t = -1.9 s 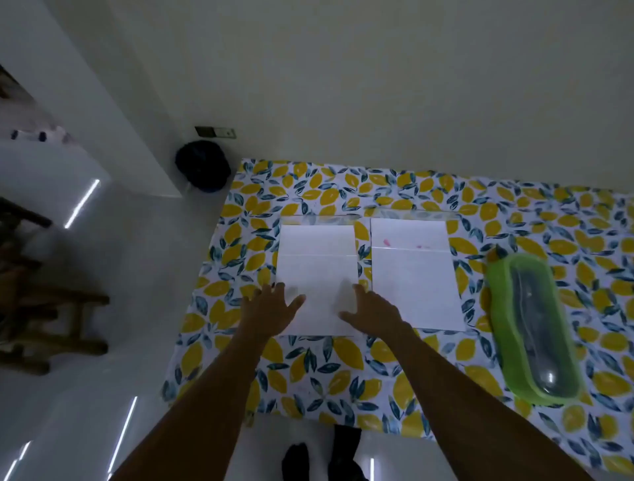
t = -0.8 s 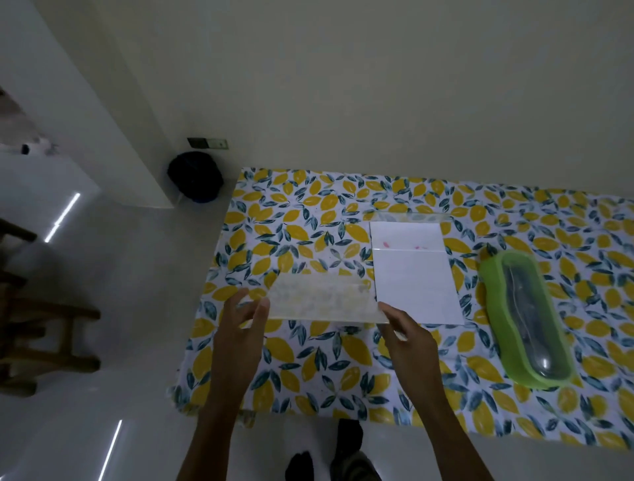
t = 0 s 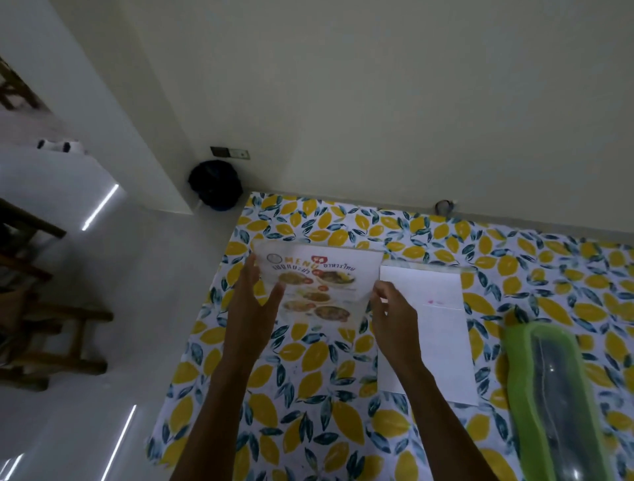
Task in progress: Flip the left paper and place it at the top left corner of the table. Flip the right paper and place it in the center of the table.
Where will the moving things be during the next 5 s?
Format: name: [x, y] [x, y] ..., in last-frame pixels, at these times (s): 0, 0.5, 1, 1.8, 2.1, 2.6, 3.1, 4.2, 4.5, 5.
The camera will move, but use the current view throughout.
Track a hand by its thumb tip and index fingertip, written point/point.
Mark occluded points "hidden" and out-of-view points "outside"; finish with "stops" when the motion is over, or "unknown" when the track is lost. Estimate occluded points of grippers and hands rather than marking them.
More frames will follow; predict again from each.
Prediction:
Chinese food menu in clear stand: [432, 330] [432, 330] [432, 330] [432, 330] [428, 329] [445, 365] [477, 415] [463, 301] [461, 304] [467, 304]
left hand: [282, 282]/[250, 253] [287, 280]/[261, 254] [326, 373]/[314, 339] [407, 370]/[388, 353] [412, 367]/[390, 351] [426, 393]/[401, 374] [441, 423]/[418, 398] [439, 261]/[421, 261] [438, 273]/[418, 277] [366, 274]/[356, 268]
right hand: [377, 292]/[370, 288] [364, 314]/[376, 278] [388, 386]/[404, 357] [465, 388]/[473, 369] [468, 380]/[473, 366] [503, 421]/[509, 407] [570, 467]/[589, 452] [547, 279]/[538, 292] [553, 288]/[551, 289] [502, 291]/[503, 303]

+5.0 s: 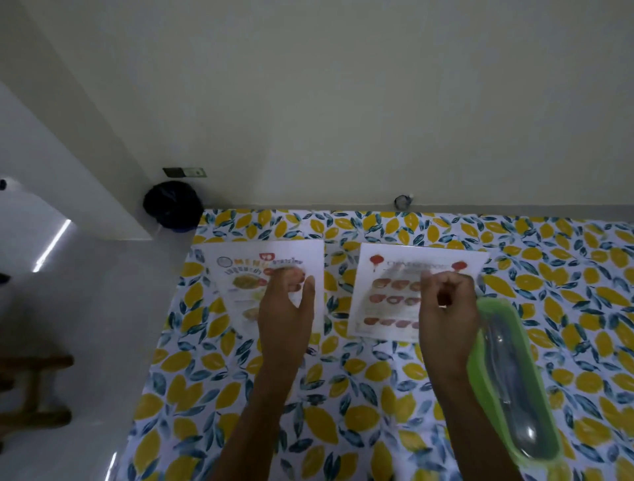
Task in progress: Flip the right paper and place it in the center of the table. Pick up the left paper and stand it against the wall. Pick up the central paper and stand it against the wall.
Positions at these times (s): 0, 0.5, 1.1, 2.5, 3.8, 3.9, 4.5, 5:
Thai food menu in clear stand: [266, 286] [266, 286] [264, 275] [227, 190] [226, 195] stops
left hand: [308, 276]/[300, 273] [209, 266]/[192, 263] [231, 280]/[204, 252] [198, 187]/[181, 174] [283, 289]/[259, 258] [303, 313]/[274, 274] [385, 357]/[347, 318] [357, 304]/[332, 284]
right hand: [431, 275]/[433, 286] [298, 272]/[323, 251] [300, 274]/[323, 245] [265, 190]/[273, 168] [286, 300]/[312, 253] [312, 334]/[338, 276] [460, 384]/[479, 355] [458, 317]/[481, 295]

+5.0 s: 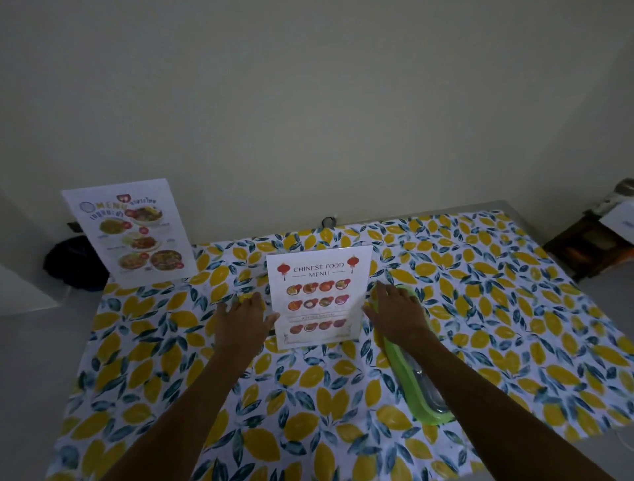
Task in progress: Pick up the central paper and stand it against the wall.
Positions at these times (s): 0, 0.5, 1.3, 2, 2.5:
Chinese food menu in clear stand: [319, 299] [333, 262] [504, 192] [513, 185] [509, 183]
left hand: [277, 313]/[252, 301] [298, 273]/[279, 272] [480, 200]/[464, 198] [493, 186]/[482, 188] [504, 189]/[479, 185]
right hand: [364, 305]/[381, 284] [373, 263]/[379, 262] [532, 195]/[537, 195] [534, 190]/[538, 187] [524, 199]/[534, 188]

